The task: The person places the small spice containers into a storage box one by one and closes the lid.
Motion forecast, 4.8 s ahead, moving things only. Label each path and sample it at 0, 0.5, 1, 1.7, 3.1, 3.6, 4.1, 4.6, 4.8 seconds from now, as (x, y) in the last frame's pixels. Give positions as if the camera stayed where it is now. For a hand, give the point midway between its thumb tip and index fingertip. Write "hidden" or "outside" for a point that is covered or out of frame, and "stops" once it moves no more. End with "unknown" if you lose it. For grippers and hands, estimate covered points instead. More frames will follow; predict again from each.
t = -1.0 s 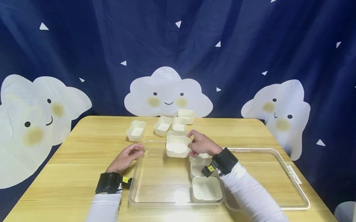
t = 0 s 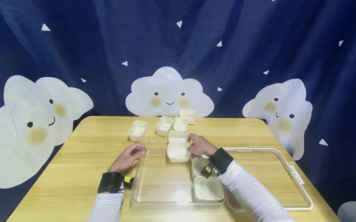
right hand: (187, 147) (189, 147) (189, 148) (188, 146) (196, 120) (198, 117) (197, 117) (195, 120) (195, 121)

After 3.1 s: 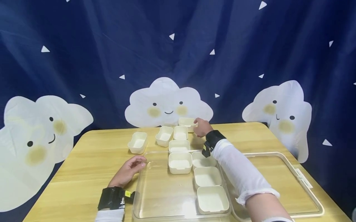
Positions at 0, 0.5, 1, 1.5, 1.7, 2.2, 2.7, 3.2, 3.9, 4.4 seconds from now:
small white plastic container: (186, 124) (186, 124) (187, 124) (187, 125) (186, 125) (188, 123) (189, 122) (191, 120) (192, 118) (194, 120)
right hand: (195, 127) (197, 123) (197, 124) (195, 127) (194, 128) (196, 125) (198, 123) (200, 121) (202, 119) (204, 118)

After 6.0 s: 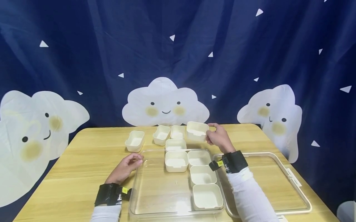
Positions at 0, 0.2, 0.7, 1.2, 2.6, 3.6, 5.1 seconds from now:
small white plastic container: (197, 131) (198, 133) (200, 136) (201, 138) (190, 149) (183, 158) (179, 171)
right hand: (207, 129) (208, 131) (210, 133) (211, 136) (199, 145) (192, 152) (188, 164)

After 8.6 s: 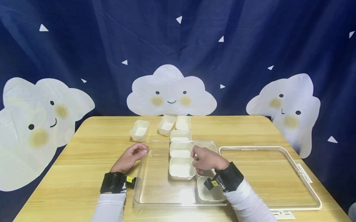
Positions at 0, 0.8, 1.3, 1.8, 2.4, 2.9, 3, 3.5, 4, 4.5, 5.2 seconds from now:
right hand: (192, 162) (190, 159) (190, 160) (190, 160) (194, 155) (196, 149) (196, 147) (197, 142) (197, 137) (196, 131) (194, 126)

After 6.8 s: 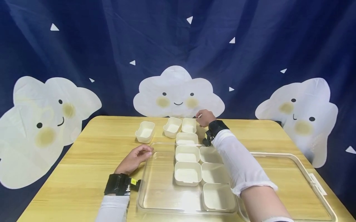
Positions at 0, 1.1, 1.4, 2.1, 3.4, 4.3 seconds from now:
right hand: (195, 119) (198, 120) (199, 122) (200, 120) (203, 120) (205, 119)

